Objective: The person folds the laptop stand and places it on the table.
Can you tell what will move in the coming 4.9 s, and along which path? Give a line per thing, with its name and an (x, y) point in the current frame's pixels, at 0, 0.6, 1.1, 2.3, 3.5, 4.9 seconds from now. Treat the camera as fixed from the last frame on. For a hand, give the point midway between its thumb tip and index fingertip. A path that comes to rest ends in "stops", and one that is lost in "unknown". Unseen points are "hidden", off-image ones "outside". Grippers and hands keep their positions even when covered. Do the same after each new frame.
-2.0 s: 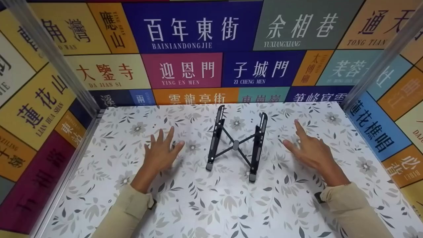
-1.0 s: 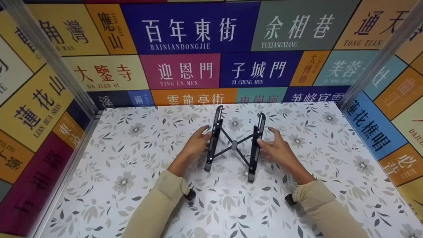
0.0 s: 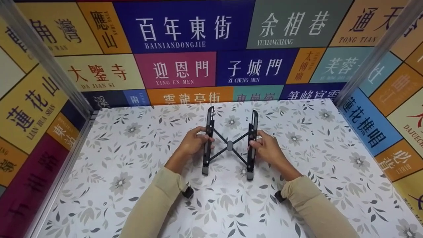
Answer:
left hand: (213, 132) (211, 138) (211, 140) (213, 141) (226, 139) (233, 152)
right hand: (255, 136) (253, 133) (254, 136) (253, 141) (239, 142) (236, 114)

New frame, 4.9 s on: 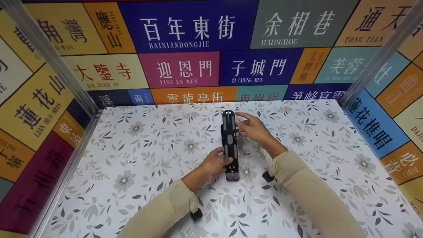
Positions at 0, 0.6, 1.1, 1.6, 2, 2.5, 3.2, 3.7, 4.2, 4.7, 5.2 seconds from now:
left hand: (236, 152) (236, 153) (238, 154) (237, 154) (238, 156) (231, 159) (224, 158) (221, 154) (220, 153) (209, 160) (210, 162)
right hand: (239, 114) (229, 108) (229, 109) (230, 109) (233, 110) (236, 111) (241, 113) (243, 114) (243, 114) (249, 116) (242, 134)

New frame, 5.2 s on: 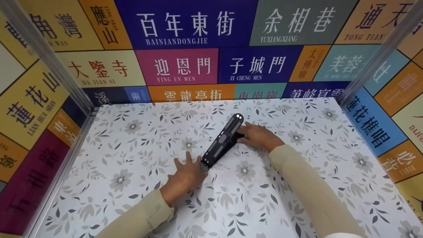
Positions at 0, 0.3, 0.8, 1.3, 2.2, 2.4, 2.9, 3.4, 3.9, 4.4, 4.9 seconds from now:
left hand: (208, 160) (208, 161) (208, 160) (201, 157) (198, 144) (198, 143) (199, 140) (199, 139) (212, 139) (217, 139) (217, 140)
right hand: (241, 133) (241, 134) (239, 134) (243, 136) (248, 145) (250, 149) (251, 156) (252, 157) (246, 145) (246, 151) (247, 151)

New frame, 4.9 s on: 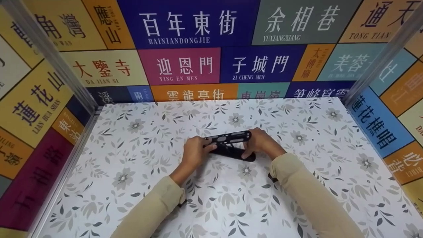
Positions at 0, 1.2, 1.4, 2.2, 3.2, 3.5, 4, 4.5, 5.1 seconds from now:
black folding laptop stand: (224, 143) (227, 146) (228, 147) (231, 149) (231, 149) (230, 150) (230, 149) (230, 146) (229, 150)
left hand: (218, 139) (224, 135) (226, 134) (232, 130) (214, 137) (218, 139) (220, 138) (222, 129) (231, 143)
right hand: (249, 151) (243, 164) (240, 163) (237, 164) (251, 135) (250, 137) (247, 137) (242, 130) (236, 139)

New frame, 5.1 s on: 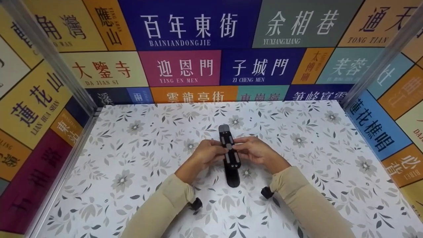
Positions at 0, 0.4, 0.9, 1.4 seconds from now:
left hand: (231, 145) (231, 151) (231, 155) (234, 164)
right hand: (236, 141) (236, 147) (236, 152) (238, 162)

